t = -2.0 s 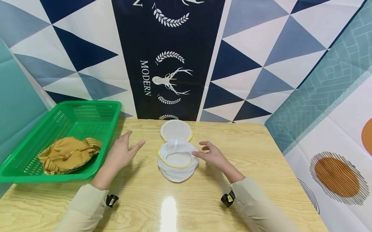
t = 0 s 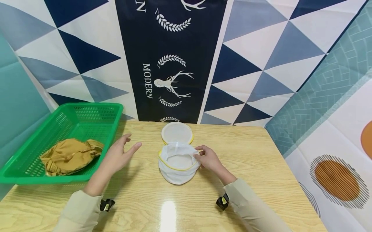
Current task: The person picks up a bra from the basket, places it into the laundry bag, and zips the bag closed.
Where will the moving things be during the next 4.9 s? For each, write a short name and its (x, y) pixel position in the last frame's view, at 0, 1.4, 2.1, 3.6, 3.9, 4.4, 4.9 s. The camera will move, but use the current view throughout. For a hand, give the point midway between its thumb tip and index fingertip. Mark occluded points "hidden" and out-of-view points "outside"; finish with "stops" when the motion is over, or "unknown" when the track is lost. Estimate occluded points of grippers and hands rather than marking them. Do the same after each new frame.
left hand: (141, 138) (129, 132) (113, 133) (76, 135) (70, 137) (63, 138) (59, 139)

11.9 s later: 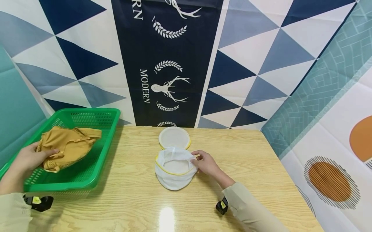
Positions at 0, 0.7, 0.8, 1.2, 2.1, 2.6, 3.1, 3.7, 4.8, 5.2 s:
mustard yellow bra: (67, 147) (71, 144) (72, 143) (78, 141) (86, 138) (92, 136) (101, 135) (111, 137) (122, 140) (128, 141)
left hand: (62, 146) (64, 141) (64, 140) (71, 138) (81, 135) (87, 132) (96, 130) (106, 132) (118, 134) (124, 135)

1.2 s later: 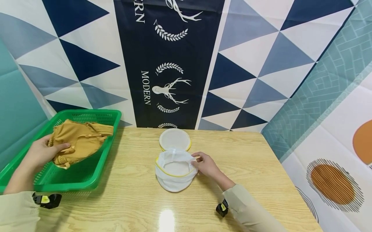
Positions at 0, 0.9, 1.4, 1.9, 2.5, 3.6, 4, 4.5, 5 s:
mustard yellow bra: (80, 142) (87, 139) (94, 136) (102, 135) (112, 137) (123, 140) (128, 142) (133, 145) (137, 147)
left hand: (73, 139) (82, 135) (88, 132) (97, 130) (107, 132) (119, 135) (125, 136) (129, 139) (133, 141)

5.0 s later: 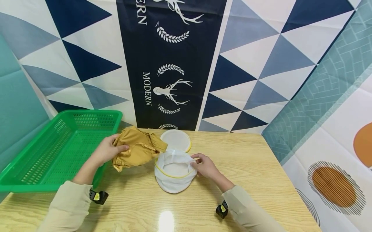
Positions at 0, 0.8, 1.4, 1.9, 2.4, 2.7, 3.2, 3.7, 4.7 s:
mustard yellow bra: (137, 148) (143, 149) (148, 151) (152, 151) (155, 151) (157, 151) (160, 152) (164, 153) (168, 156)
white mesh laundry bag with yellow zipper: (175, 169) (176, 170) (176, 171) (176, 171) (176, 172) (176, 173) (176, 174) (176, 175) (175, 177)
left hand: (134, 141) (139, 144) (144, 145) (148, 145) (152, 144) (155, 142) (159, 142) (164, 142) (170, 144)

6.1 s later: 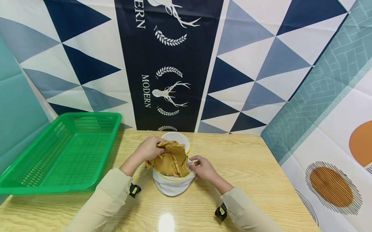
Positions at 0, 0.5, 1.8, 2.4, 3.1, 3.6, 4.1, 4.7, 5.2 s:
left hand: (174, 146) (175, 148) (177, 152) (179, 155) (180, 157) (179, 158) (178, 155) (159, 149) (156, 155)

